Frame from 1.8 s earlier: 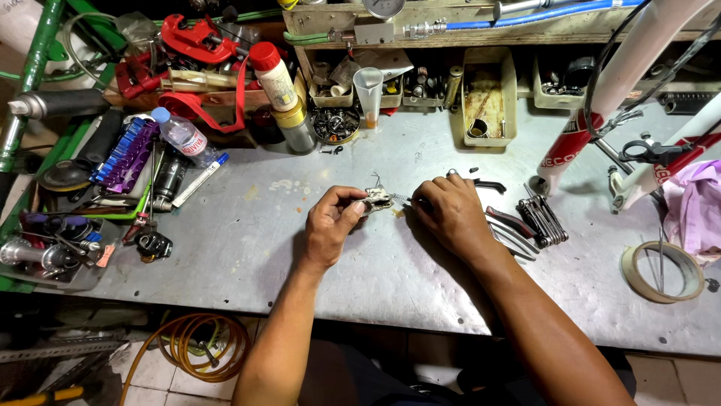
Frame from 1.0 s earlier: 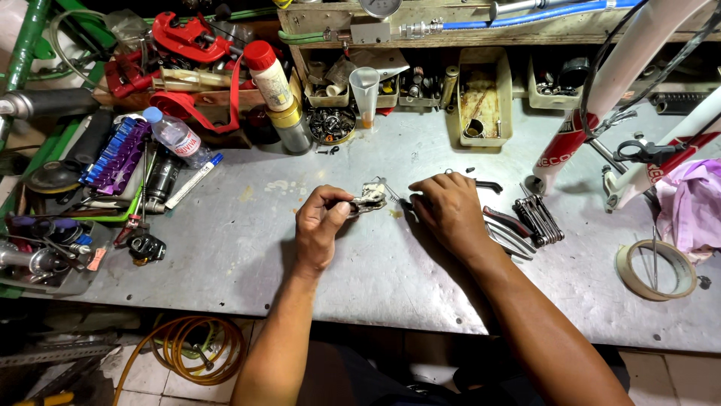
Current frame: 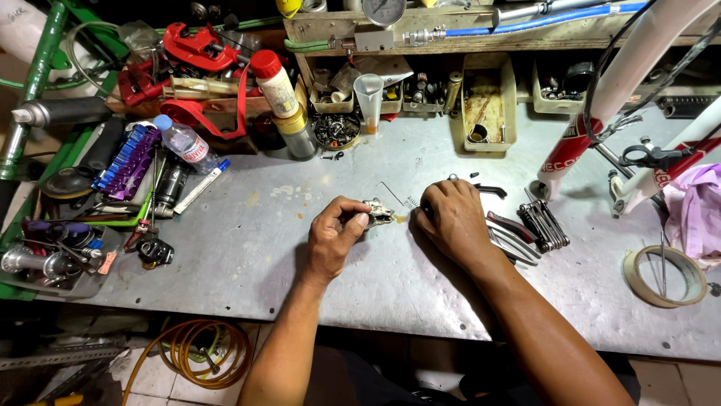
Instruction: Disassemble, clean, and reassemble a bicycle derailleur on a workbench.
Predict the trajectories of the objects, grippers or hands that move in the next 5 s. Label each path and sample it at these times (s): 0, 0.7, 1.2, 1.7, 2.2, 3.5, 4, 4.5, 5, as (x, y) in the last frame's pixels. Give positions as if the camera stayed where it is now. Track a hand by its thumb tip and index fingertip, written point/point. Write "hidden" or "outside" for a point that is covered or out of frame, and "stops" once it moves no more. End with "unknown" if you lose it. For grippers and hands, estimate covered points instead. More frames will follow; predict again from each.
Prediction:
silver metal lever body: (377, 213) (381, 215) (381, 217) (380, 216) (383, 214) (319, 235) (285, 253) (357, 253) (424, 249)
stained beige plastic tray: (489, 104) (489, 104) (489, 104) (489, 104) (489, 107) (390, 228) (315, 227) stops
left hand: (364, 215)/(367, 211) (367, 218)/(371, 214) (367, 218)/(371, 215) (372, 221)/(374, 214) (382, 223)/(382, 222) (304, 262)/(310, 255) (275, 286)/(280, 279) (339, 288)/(344, 280) (421, 283)/(427, 275)

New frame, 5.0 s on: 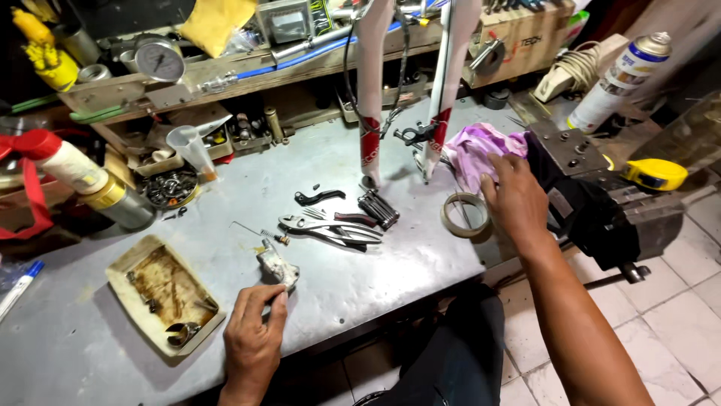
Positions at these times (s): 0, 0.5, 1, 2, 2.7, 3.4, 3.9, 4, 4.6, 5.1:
silver metal lever body: (277, 268) (282, 264) (282, 270) (282, 270) (282, 270) (282, 270) (241, 271) (208, 285) (172, 269) (153, 249)
stained beige plastic tray: (166, 295) (166, 295) (166, 295) (166, 295) (166, 295) (166, 295) (186, 292) (177, 294) (193, 294) (193, 294)
purple cloth rag: (479, 152) (499, 139) (395, 270) (527, 199) (480, 176) stops
left hand: (282, 299)/(284, 290) (281, 293)/(281, 281) (355, 284)/(350, 317) (406, 366)/(414, 341) (253, 360)/(246, 353) (221, 344)/(204, 333) (203, 354)/(199, 348) (203, 342)/(183, 329) (184, 288)/(170, 273) (161, 271)/(144, 256)
right hand: (483, 175)/(487, 155) (496, 156)/(495, 152) (446, 330)/(438, 307) (535, 200)/(540, 191) (459, 215)/(459, 193) (308, 287)/(289, 270) (254, 292)/(242, 278) (223, 298)/(213, 282) (182, 270)/(166, 268) (284, 172)/(279, 167)

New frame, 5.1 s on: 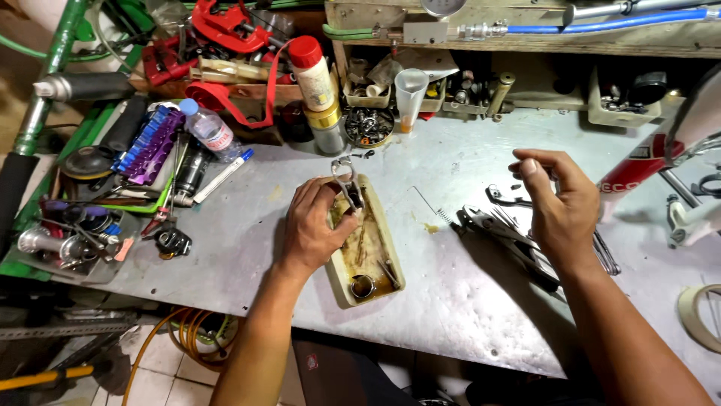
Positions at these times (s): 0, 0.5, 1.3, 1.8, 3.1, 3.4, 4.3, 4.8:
silver metal lever body: (348, 186) (362, 189) (375, 193) (370, 189) (430, 175) (427, 177) (456, 167) (456, 167)
small coil spring: (444, 215) (444, 215) (444, 215) (444, 215) (428, 211) (430, 210) (437, 210) (445, 204)
small black and brass piston: (456, 228) (456, 228) (456, 228) (456, 228) (444, 215) (446, 214) (449, 213) (457, 207)
steel pliers: (513, 240) (513, 240) (513, 240) (490, 214) (561, 249) stops
left hand: (348, 211)/(341, 190) (361, 209)/(354, 196) (369, 215)/(365, 197) (368, 217)/(363, 197) (420, 197)/(416, 182) (409, 198)/(405, 180) (430, 201)/(428, 194) (446, 203)/(442, 193)
right hand: (521, 167)/(513, 156) (457, 231)/(465, 219) (448, 210)/(455, 200) (492, 227)/(499, 208) (458, 227)/(461, 214) (461, 222)/(462, 212) (464, 222)/(463, 211) (465, 212)/(468, 209)

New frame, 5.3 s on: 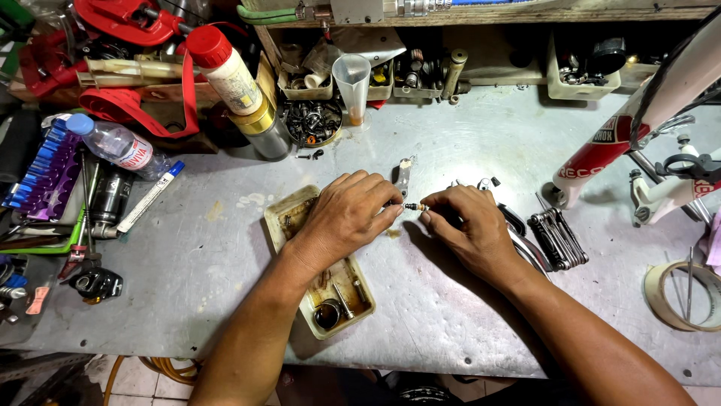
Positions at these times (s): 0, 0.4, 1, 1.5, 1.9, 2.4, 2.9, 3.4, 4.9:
left hand: (402, 205)/(396, 200) (407, 216)/(405, 205) (407, 214)/(403, 207) (409, 212)/(400, 207) (406, 211)/(402, 202) (413, 216)/(404, 208) (410, 214)/(404, 206) (411, 214)/(403, 206) (408, 214)/(412, 213)

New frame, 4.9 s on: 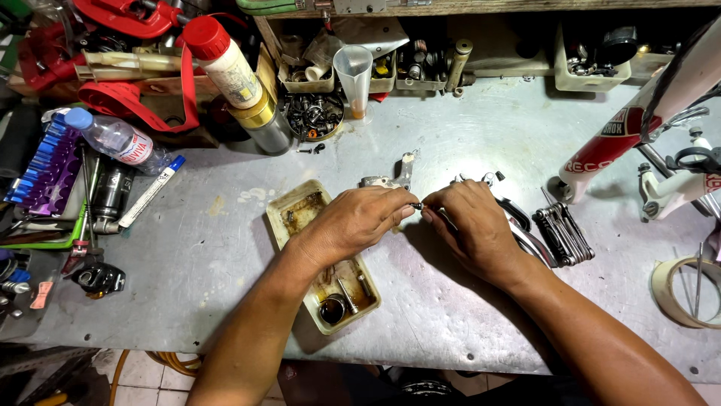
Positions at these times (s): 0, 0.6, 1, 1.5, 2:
small coil spring: hidden (399, 206) (395, 203) (392, 214) (386, 218)
steel pliers: (530, 241) (530, 241) (530, 241) (504, 223) (481, 205)
left hand: (409, 208)/(413, 207) (403, 209)/(399, 201) (395, 208)/(392, 196) (392, 202)/(387, 198) (368, 172)/(367, 166)
right hand: (424, 211)/(424, 204) (438, 199)/(441, 215) (424, 209)/(428, 200) (429, 217)/(425, 201) (481, 231)/(489, 197)

